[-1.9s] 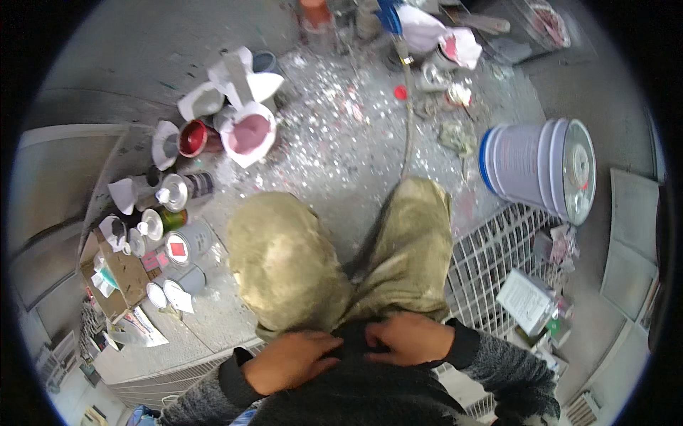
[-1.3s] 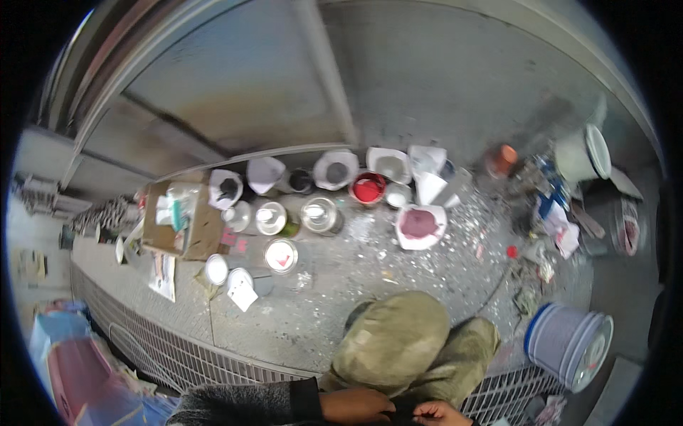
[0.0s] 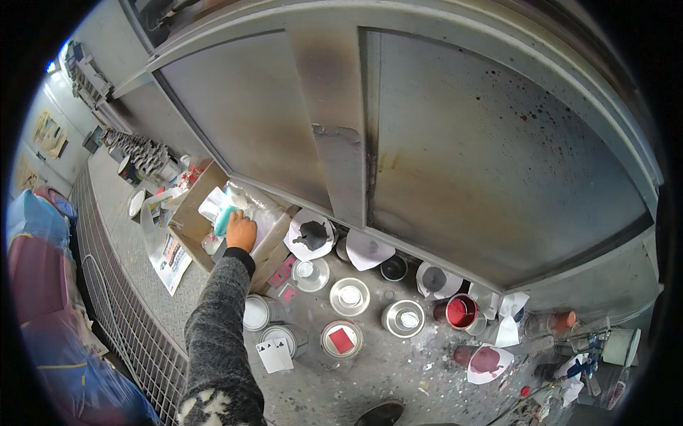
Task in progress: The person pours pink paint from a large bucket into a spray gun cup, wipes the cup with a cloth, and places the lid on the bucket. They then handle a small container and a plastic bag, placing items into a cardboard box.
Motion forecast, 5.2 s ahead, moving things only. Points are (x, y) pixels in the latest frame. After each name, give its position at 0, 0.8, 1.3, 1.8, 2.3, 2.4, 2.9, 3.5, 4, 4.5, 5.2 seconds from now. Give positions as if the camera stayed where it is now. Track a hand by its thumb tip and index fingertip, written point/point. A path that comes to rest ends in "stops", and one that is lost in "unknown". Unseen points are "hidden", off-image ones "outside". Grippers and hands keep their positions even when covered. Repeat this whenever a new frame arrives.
clear plastic bag of paper strainers: (226, 209) (236, 232) (233, 232) (234, 223) (232, 238) (232, 237) (227, 242) (222, 241) (222, 247) (233, 257) (233, 257)
clean white paper paint strainer: hidden hidden hidden hidden hidden hidden hidden hidden (224, 235) outside outside
left hand: (253, 229)/(252, 220) (224, 260)/(222, 266) (228, 260)/(224, 261) (236, 238)/(235, 234) (234, 247)/(232, 246) (236, 246)/(233, 245) (235, 250)/(232, 249) (228, 247)/(229, 243) (215, 227)/(208, 229) outside outside

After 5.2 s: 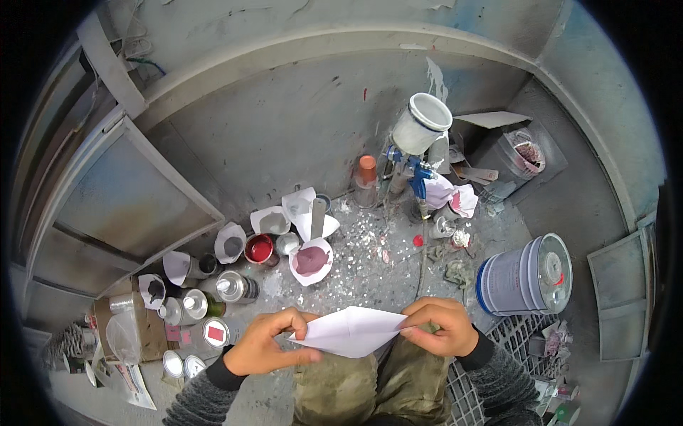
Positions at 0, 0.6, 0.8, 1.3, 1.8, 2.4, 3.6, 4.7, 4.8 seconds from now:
clean white paper paint strainer: (350, 330) (387, 282) (466, 131) (443, 93) (435, 98) (440, 109) (437, 99) stops
paint cup with pink-stained strainer and stir stick: (311, 261) (311, 261) (311, 261) (311, 261) (311, 261) (311, 261) (312, 261) (333, 274) (326, 266)
left hand: (317, 354)/(298, 341) (321, 304)/(309, 268) (341, 328)/(334, 295) (336, 334)/(344, 324) (338, 327)/(346, 321) (339, 324)/(347, 320) (327, 281)/(307, 257) (341, 294)/(327, 266) (334, 291)/(320, 264)
right hand: (404, 334)/(404, 327) (446, 291)/(452, 286) (496, 185)/(501, 179) (448, 131)/(455, 124) (447, 106)/(450, 104) (449, 105)/(449, 111) (450, 366)/(450, 364) (380, 282)/(396, 261) (369, 280)/(385, 258)

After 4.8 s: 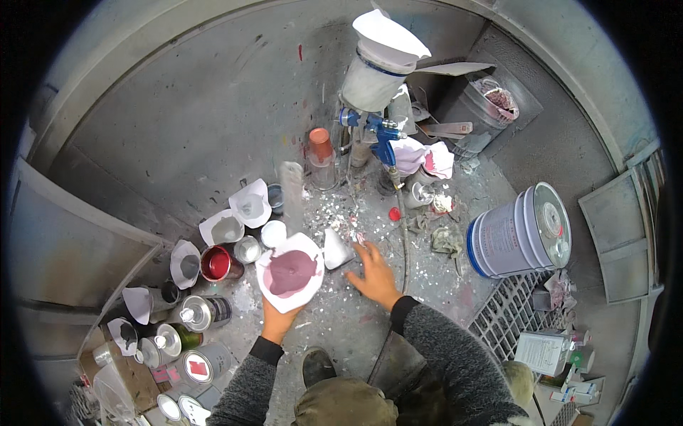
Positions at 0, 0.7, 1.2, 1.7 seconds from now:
paint cup with pink-stained strainer and stir stick: (290, 273) (311, 190) (306, 184) (311, 181)
white paper cone strainer: (336, 250) (374, 264) (384, 258) (377, 222)
left hand: (310, 295)/(287, 266) (328, 200)/(291, 183) (322, 189)/(286, 179) (326, 198)/(291, 181)
right hand: (349, 271)/(361, 242) (388, 261)/(392, 257) (401, 259)/(405, 259) (395, 229)/(396, 228)

